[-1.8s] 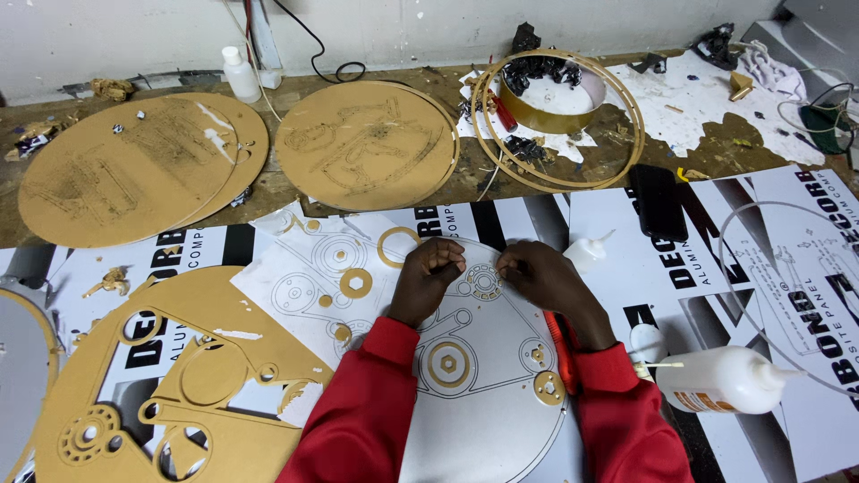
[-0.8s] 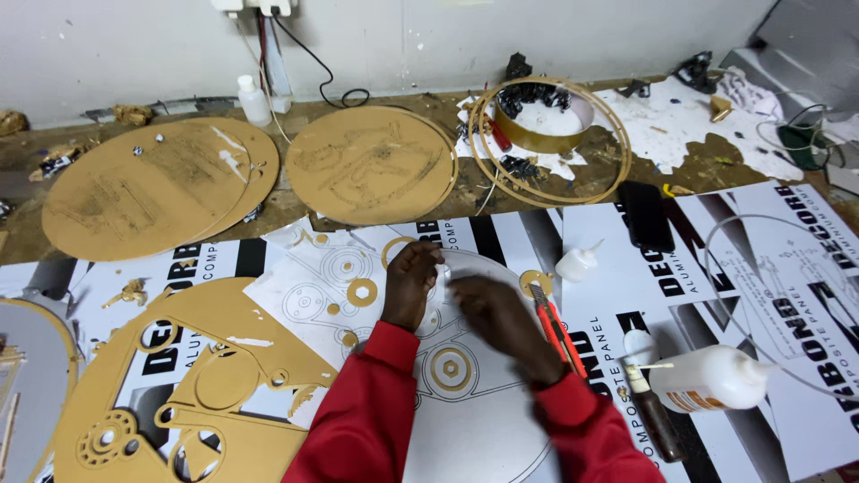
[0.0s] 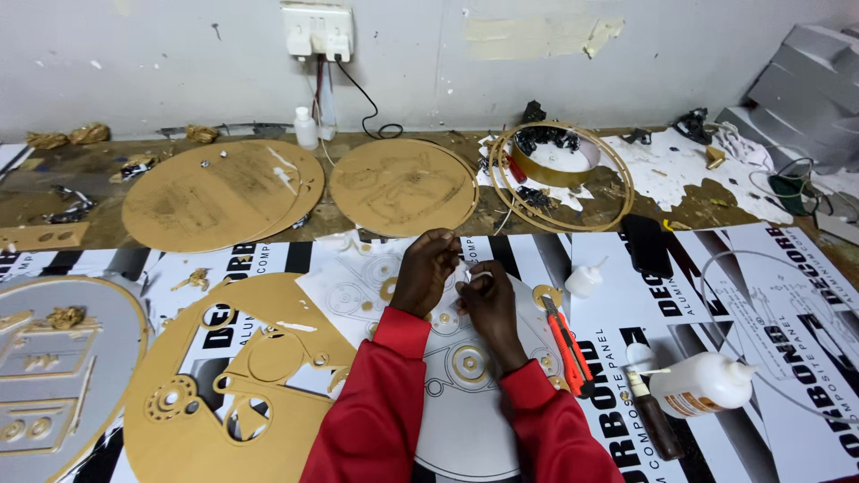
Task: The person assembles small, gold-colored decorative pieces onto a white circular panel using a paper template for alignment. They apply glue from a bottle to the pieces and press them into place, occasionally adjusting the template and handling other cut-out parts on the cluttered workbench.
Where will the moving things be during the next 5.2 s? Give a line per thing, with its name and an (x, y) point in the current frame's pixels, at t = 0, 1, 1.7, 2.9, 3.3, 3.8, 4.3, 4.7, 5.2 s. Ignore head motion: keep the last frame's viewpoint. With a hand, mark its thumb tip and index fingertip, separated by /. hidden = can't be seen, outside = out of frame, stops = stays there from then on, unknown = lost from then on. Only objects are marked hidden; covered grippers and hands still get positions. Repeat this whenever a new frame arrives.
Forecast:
white paper template with gold rings: (378, 288) (415, 322) (415, 328) (413, 322) (414, 320) (411, 321) stops
tiny gold decorative piece: hidden hidden hidden hidden hidden hidden (427, 376) (431, 374) (450, 354)
left hand: (450, 237)/(452, 233) (413, 355)/(416, 348) (384, 358)/(387, 347) (396, 376)/(398, 362) (398, 373)/(400, 363) (404, 374)/(409, 371) (418, 379)/(422, 373) (429, 374)/(423, 360) (442, 348)/(437, 338)
right hand: (460, 283)/(469, 273) (488, 309)/(483, 303) (494, 350)/(486, 336) (416, 385)/(416, 391) (421, 384)/(421, 389) (430, 376)/(425, 375) (433, 374)/(428, 370) (439, 371)/(436, 367) (459, 361)/(451, 355)

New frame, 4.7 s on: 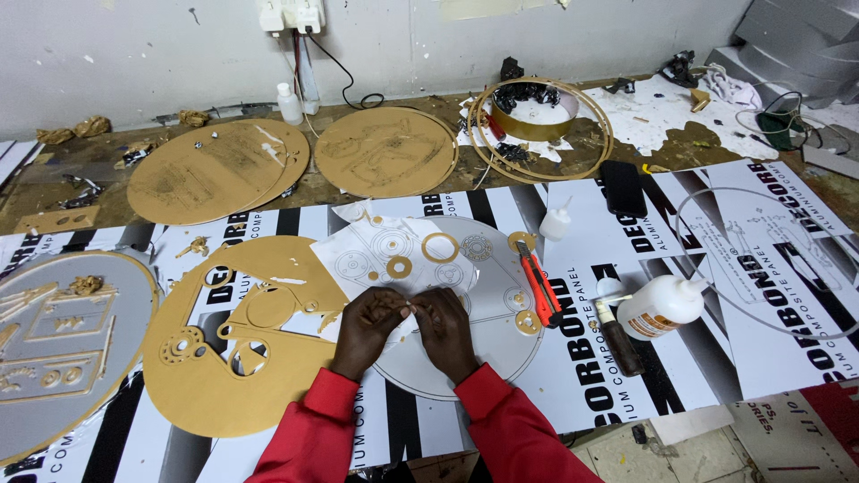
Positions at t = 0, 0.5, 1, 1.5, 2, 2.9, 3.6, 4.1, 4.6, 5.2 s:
tiny gold decorative piece: (408, 309) (424, 290) (421, 292) (421, 300) stops
left hand: (408, 310)/(402, 299) (419, 287)/(414, 279) (418, 290)/(409, 279) (419, 299)/(411, 286) stops
right hand: (413, 303)/(410, 301) (430, 292)/(422, 287) (428, 290)/(421, 284) (427, 294)/(422, 298) (428, 297)/(422, 303) (429, 299)/(424, 298) stops

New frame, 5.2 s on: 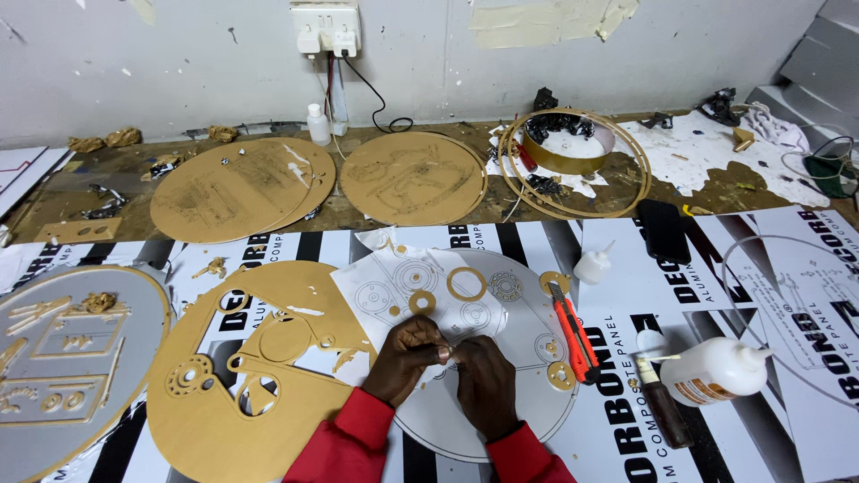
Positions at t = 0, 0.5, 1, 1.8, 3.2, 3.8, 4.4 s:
tiny gold decorative piece: (450, 353) (449, 353) (449, 355) (437, 336) (451, 346) stops
left hand: (448, 352)/(435, 341) (447, 352)/(435, 339) (446, 356)/(436, 342) (439, 337)/(431, 326) (453, 344)/(446, 317) (450, 339)/(444, 313) (450, 345)/(441, 324)
right hand: (463, 355)/(455, 357) (456, 354)/(452, 355) (456, 356)/(457, 365) (454, 351)/(457, 356) (456, 346)/(454, 341) (454, 343)/(449, 339) (459, 355)/(453, 348)

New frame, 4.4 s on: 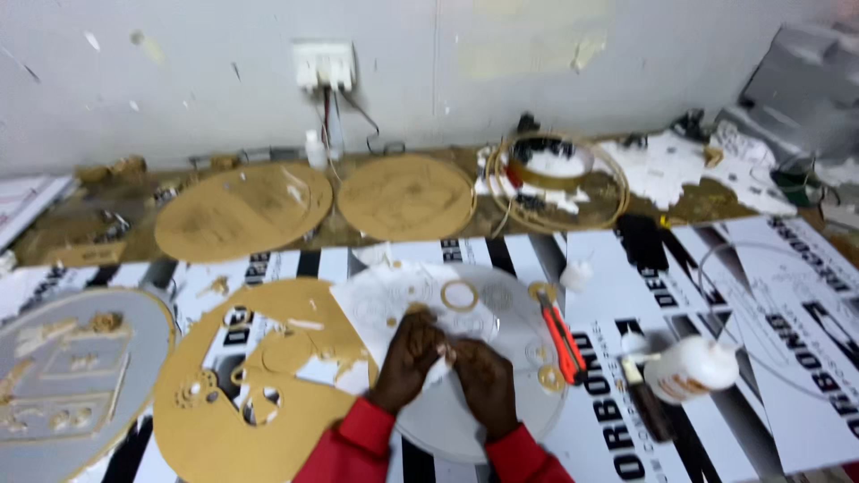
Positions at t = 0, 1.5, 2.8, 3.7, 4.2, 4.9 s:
tiny gold decorative piece: (447, 352) (456, 358) (499, 261) (492, 260) (490, 266) (487, 276)
left hand: (445, 344)/(436, 325) (451, 352)/(454, 346) (494, 258)/(497, 246) (487, 261)/(487, 246) (487, 267)/(487, 253) (484, 278)/(487, 263)
right hand: (454, 354)/(448, 348) (457, 356)/(454, 353) (500, 266)/(498, 262) (494, 258)/(490, 256) (493, 265)/(489, 263) (487, 279)/(490, 280)

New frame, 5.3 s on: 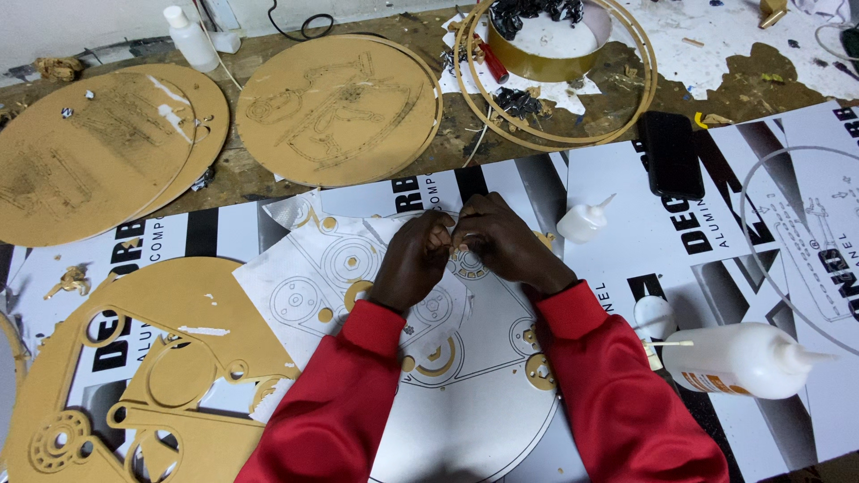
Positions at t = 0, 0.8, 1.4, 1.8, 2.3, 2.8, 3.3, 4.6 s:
left hand: (453, 249)/(453, 227) (453, 248)/(454, 228) (452, 248)/(452, 231) (454, 247)/(453, 234) (454, 244)/(453, 233) (451, 247)/(453, 233) (450, 247)/(452, 230) (389, 204)/(389, 192)
right hand: (455, 246)/(459, 249) (459, 246)/(459, 249) (458, 244)/(459, 246) (456, 245)/(458, 243) (459, 245)/(460, 244) (462, 242)/(461, 238) (462, 245)/(458, 242) (417, 304)/(408, 296)

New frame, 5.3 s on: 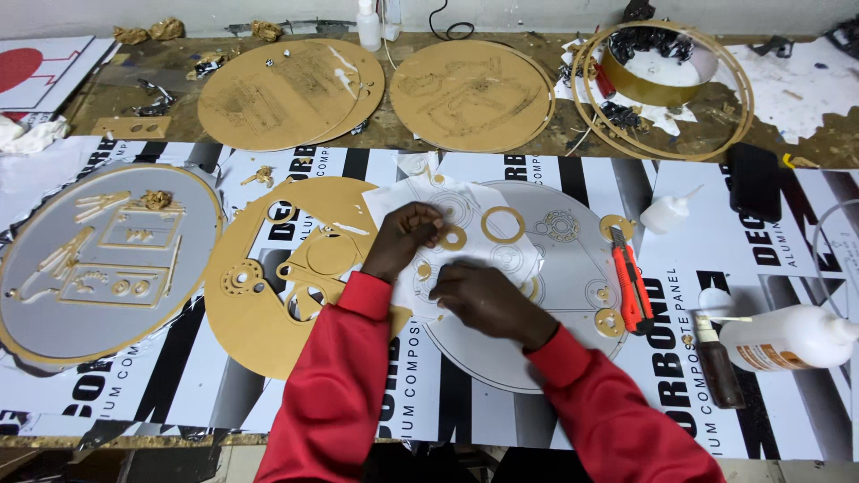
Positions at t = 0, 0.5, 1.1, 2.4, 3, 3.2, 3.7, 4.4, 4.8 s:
tiny gold decorative piece: hidden hidden (467, 270) (486, 252) stops
left hand: (439, 225)/(442, 215) (445, 227)/(445, 220) (461, 230)/(460, 223) (481, 252)/(481, 235) stops
right hand: (438, 303)/(434, 301) (441, 297)/(441, 292) (471, 274)/(469, 269) (493, 250)/(495, 247) stops

